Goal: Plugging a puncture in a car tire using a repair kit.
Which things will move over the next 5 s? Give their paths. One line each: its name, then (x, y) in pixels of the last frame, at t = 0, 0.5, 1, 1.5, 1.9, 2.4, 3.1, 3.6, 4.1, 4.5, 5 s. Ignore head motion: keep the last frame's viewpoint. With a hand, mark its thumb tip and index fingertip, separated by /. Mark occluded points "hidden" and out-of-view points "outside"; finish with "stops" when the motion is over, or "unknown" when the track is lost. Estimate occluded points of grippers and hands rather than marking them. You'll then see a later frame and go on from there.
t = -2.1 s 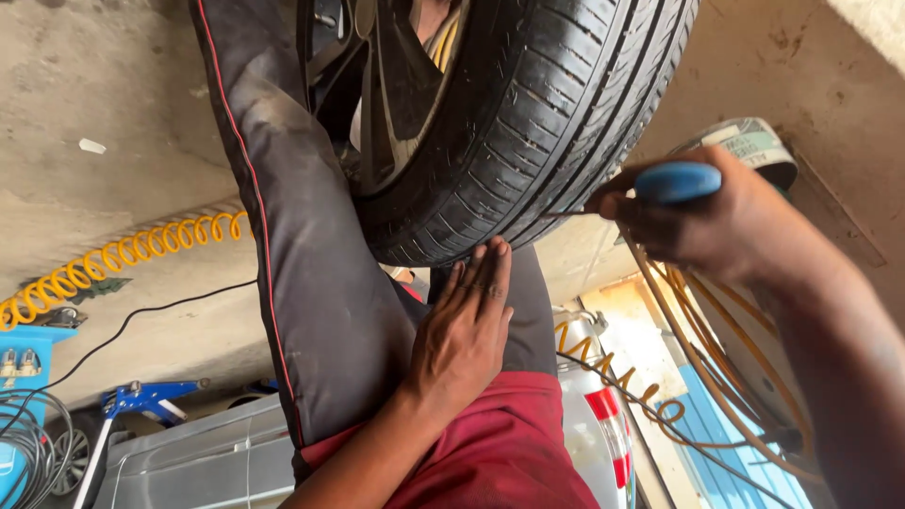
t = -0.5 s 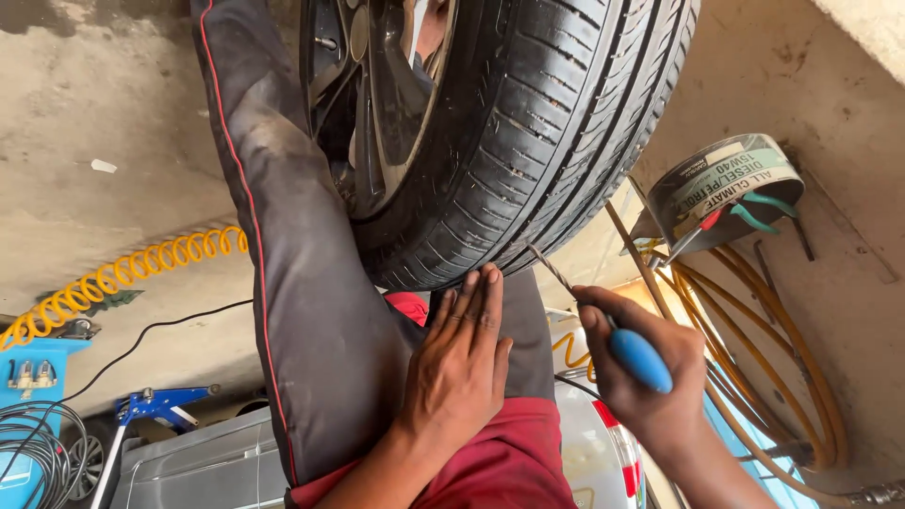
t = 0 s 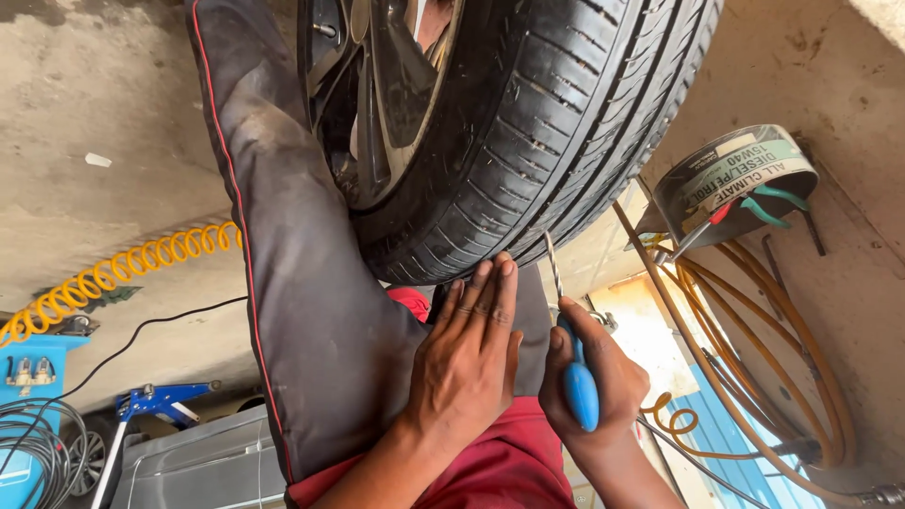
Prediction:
blue T-handle reamer tool: (571, 353) (554, 353) (548, 351) (527, 339) (551, 350) (653, 342) (678, 237) (588, 253) (643, 269) (649, 278) (667, 283)
car tire on alloy wheel: (502, 124) (508, 125) (516, 116) (523, 107) (534, 103) (527, 108) (524, 112) (491, 114) (493, 101) (503, 109) (533, 120)
left hand: (514, 333)/(502, 263) (518, 329)/(505, 260) (510, 327)/(516, 262) (516, 330)/(519, 266) (520, 332)/(523, 260) (507, 331)/(515, 265) (499, 327)/(509, 263) (502, 330)/(500, 259) (503, 335)/(497, 259) (503, 341)/(496, 263) (505, 336)/(501, 266)
right hand: (558, 327)/(567, 302) (543, 321)/(558, 302) (538, 319)/(561, 298) (533, 308)/(522, 282) (547, 324)/(546, 304) (614, 321)/(617, 295) (632, 247)/(646, 227) (585, 272)/(588, 263) (596, 275)/(589, 255) (600, 273)/(591, 263) (617, 280)/(603, 273)

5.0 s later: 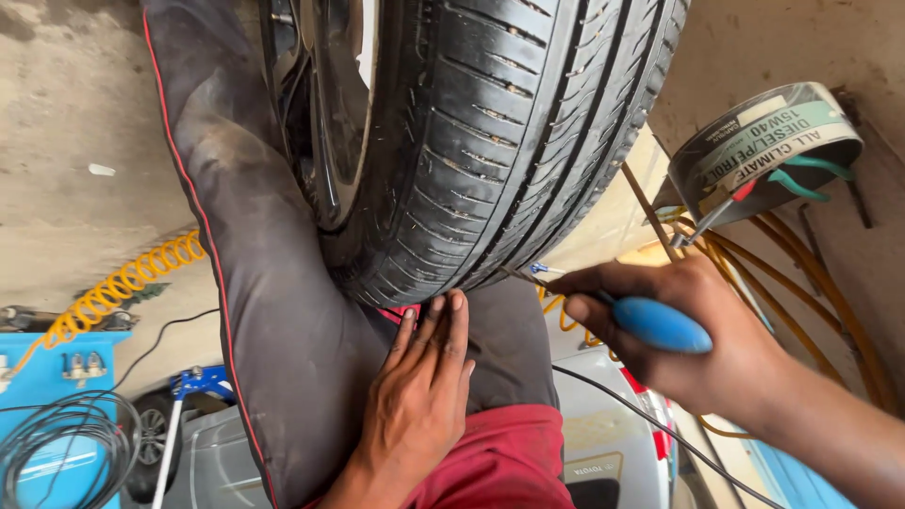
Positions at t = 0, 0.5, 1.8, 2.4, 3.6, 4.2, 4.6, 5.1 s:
blue T-handle reamer tool: (628, 311) (595, 377) (598, 370) (623, 343) (514, 390) (479, 377) (478, 375) (471, 375)
car tire on alloy wheel: (481, 136) (549, 114) (566, 104) (538, 122) (512, 145) (582, 177) stops
left hand: (469, 362)/(455, 294) (533, 245)/(526, 150) (549, 247)/(573, 101) (529, 248)/(561, 126) (494, 291)/(516, 215) (467, 353)/(489, 323) (474, 348)/(489, 318) (470, 350)/(484, 316)
right hand: (572, 310)/(563, 298) (571, 380)/(559, 331) (578, 375)/(578, 331) (586, 344)/(567, 297) (505, 389)/(499, 342) (477, 374)/(475, 313) (482, 360)/(473, 311) (474, 365)/(470, 312)

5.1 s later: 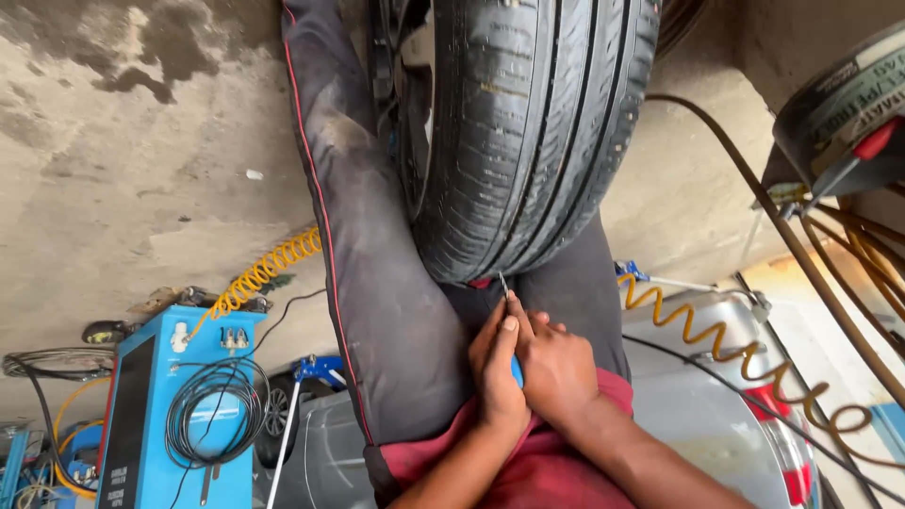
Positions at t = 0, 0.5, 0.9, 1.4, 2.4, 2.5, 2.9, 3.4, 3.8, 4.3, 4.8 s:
blue T-handle reamer tool: (513, 348) (511, 349) (509, 349) (510, 342) (514, 292) (518, 288) (527, 287) (535, 289) (521, 298) (515, 267) (508, 267)
left hand: (509, 320)/(526, 293) (511, 324)/(516, 288) (510, 323)/(516, 285) (520, 323)/(521, 282) (489, 294)/(521, 289) (493, 288)/(524, 284) (503, 290)/(537, 281) (521, 279)/(537, 269) (506, 256)/(525, 244) (482, 254)/(521, 245) (483, 257)/(508, 263)
right hand: (519, 342)/(515, 293) (514, 343)/(512, 294) (513, 339)/(513, 291) (501, 333)/(513, 286) (505, 311)/(527, 251) (510, 310)/(531, 248) (526, 311)/(539, 245) (535, 317)/(543, 262) (540, 307)/(549, 284) (519, 300)/(532, 267) (516, 302)/(524, 272)

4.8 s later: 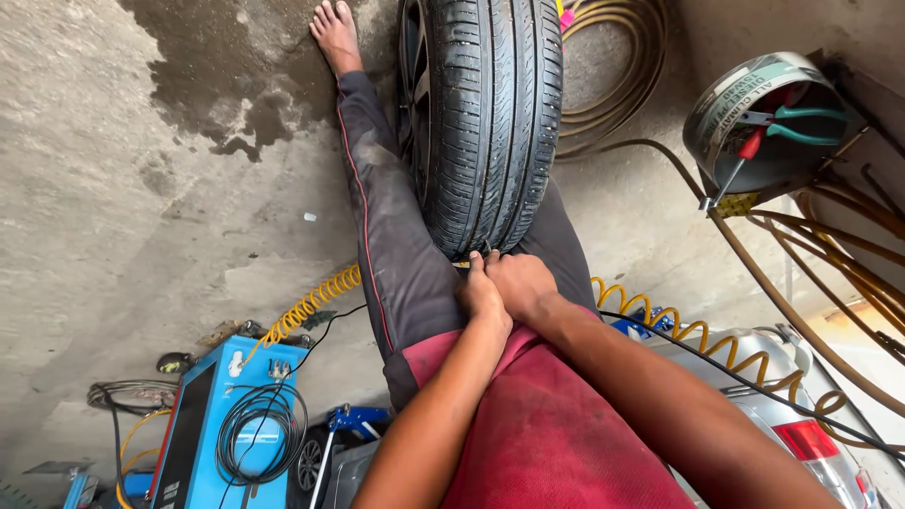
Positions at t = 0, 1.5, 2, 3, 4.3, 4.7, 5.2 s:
blue T-handle reamer tool: (489, 260) (475, 272) (478, 271) (471, 264) (461, 259) (454, 265) (466, 278)
left hand: (471, 253)/(492, 261) (459, 269)/(480, 268) (455, 259)/(476, 269) (453, 254)/(476, 257) (457, 250)/(462, 261) (454, 257)/(442, 272) (463, 245)/(465, 262)
right hand: (494, 282)/(501, 263) (481, 297)/(483, 267) (474, 284)/(481, 271) (476, 283)/(481, 254) (461, 275)/(466, 252) (447, 278)/(443, 282) (470, 281)/(471, 275)

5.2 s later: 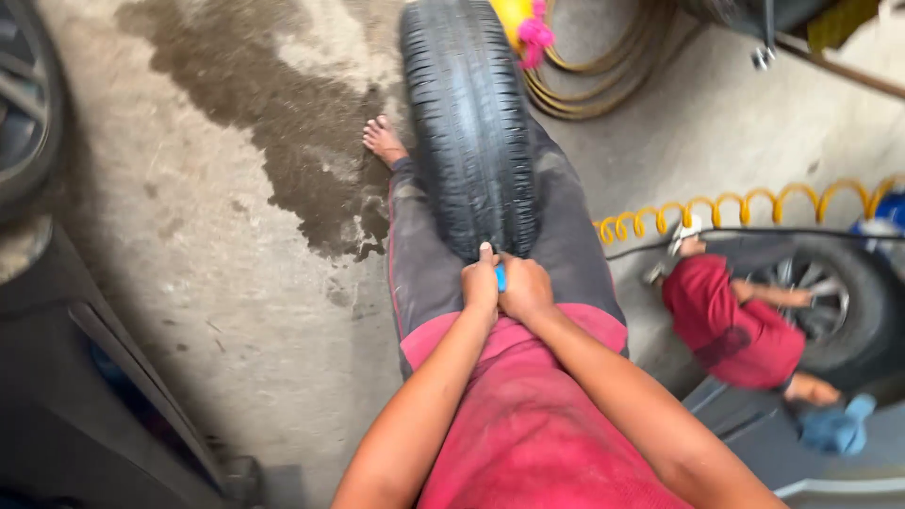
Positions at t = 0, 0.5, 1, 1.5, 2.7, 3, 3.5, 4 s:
blue T-handle reamer tool: (501, 274) (512, 257) (461, 270) (439, 251) (513, 250) (511, 246) (515, 248) hidden
car tire on alloy wheel: (470, 124) (470, 124) (427, 110) (416, 122) (442, 148) stops
left hand: (488, 247)/(502, 261) (477, 233)/(492, 222) (444, 221)/(469, 208) (438, 228)/(463, 214) (507, 243)/(525, 233) (509, 246)/(523, 237) (512, 247)/(525, 241) (475, 204)/(490, 210)
right hand: (496, 275)/(501, 270) (510, 242)/(515, 231) (465, 292)/(467, 257) (432, 245)/(438, 198) (502, 262)/(509, 251) (510, 266)/(514, 253) (517, 265)/(523, 257) (505, 243)/(509, 235)

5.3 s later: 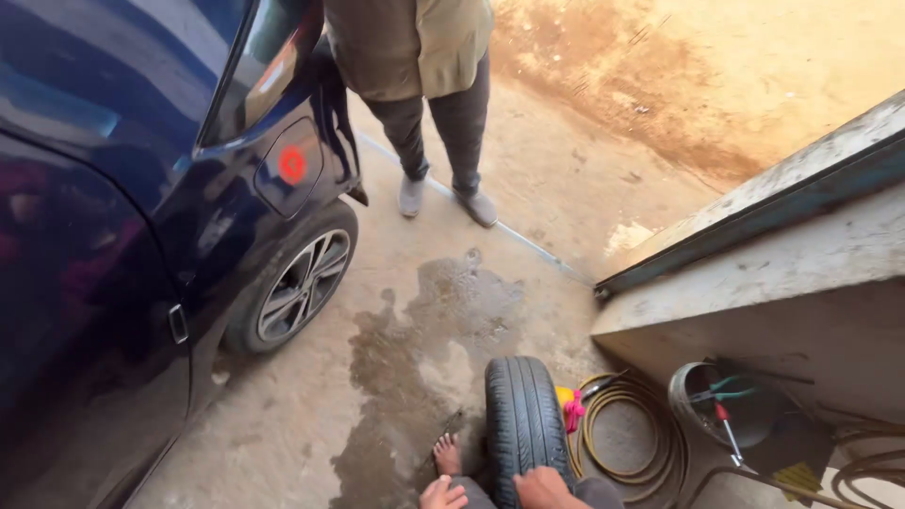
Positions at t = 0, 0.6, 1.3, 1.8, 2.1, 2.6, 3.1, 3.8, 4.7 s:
blue T-handle reamer tool: hidden hidden hidden (576, 466) (567, 482) (565, 470) (572, 496) (579, 504) hidden
left hand: (450, 474)/(459, 477) (483, 496)/(491, 494) (475, 457)/(479, 451) (510, 444)/(512, 437) (542, 452)/(547, 447) (551, 459)/(570, 468) (559, 489)/(583, 497) (571, 504)/(582, 505) (562, 507)/outside
right hand: (530, 492)/(532, 490) outside/(593, 504) (577, 429)/(566, 421) (577, 461)/(573, 449) (568, 477)/(559, 469) (564, 484)/(567, 476) outside/(583, 503) outside outside

